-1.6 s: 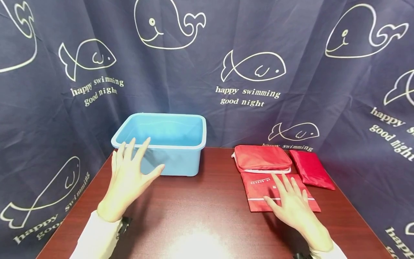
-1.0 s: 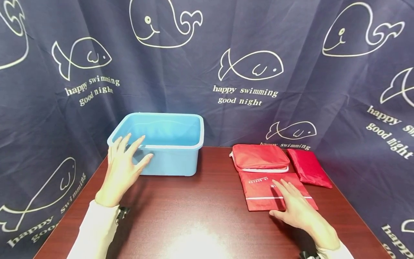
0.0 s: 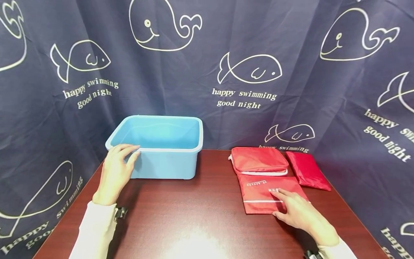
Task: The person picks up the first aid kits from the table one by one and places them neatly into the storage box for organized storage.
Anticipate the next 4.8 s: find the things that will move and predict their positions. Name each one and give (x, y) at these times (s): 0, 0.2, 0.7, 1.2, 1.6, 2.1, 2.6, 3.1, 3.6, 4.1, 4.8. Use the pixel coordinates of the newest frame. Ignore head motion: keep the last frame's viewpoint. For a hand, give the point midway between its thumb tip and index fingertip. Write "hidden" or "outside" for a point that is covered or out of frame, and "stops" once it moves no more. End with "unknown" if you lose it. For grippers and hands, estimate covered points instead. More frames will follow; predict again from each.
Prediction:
flat red first aid pouch with white stripe: (274, 194) (274, 194) (273, 193) (271, 191) (270, 190) (267, 189) (264, 187) (261, 176) (255, 167) (243, 155) (225, 139)
right hand: (276, 204) (277, 205) (281, 204) (285, 203) (286, 202) (286, 195) (286, 187) (286, 177) (281, 168) (270, 155) (251, 139)

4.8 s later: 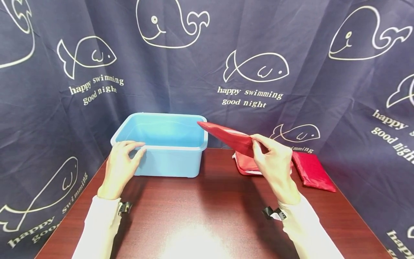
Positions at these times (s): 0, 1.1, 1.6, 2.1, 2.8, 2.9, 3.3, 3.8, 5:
flat red first aid pouch with white stripe: (232, 138) (197, 120) (176, 115) (157, 114) (161, 121) (161, 121) (163, 123) hidden hidden
right hand: (258, 138) (219, 119) (200, 112) (181, 113) (181, 117) (181, 117) (183, 119) (188, 119) (228, 140)

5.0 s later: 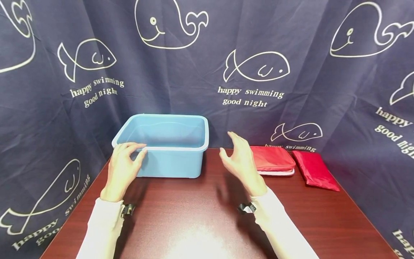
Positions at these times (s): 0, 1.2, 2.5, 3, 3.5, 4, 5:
right hand: (229, 140) (258, 159) (274, 165) (274, 169) (276, 168) stops

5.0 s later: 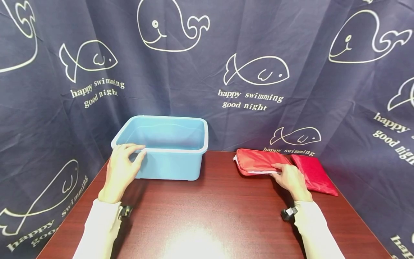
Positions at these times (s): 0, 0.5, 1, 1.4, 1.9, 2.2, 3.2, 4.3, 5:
right hand: (277, 169) (277, 169) (279, 168) (279, 167) (280, 164) (281, 163) (281, 161) stops

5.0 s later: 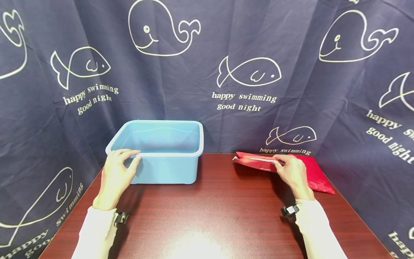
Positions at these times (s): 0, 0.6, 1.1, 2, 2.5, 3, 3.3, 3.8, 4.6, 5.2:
red first aid pouch with white zipper: (263, 161) (263, 160) (264, 159) (265, 157) (265, 156) (265, 155) (265, 154) (264, 152) (263, 150) (262, 148)
right hand: (279, 159) (280, 158) (281, 157) (283, 155) (283, 154) (283, 153) (283, 152) (283, 151) (283, 148) (282, 147)

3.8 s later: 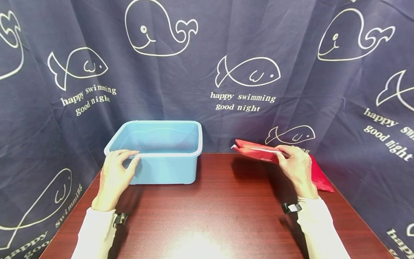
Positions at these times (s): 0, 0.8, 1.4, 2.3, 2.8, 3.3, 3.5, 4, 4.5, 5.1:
red first aid pouch with white zipper: (263, 152) (262, 149) (261, 147) (260, 144) (259, 142) (258, 141) (258, 140) (257, 140) (255, 139) (246, 137)
right hand: (282, 150) (282, 147) (281, 146) (282, 144) (282, 142) (283, 141) (284, 141) (284, 140) (282, 139) (272, 137)

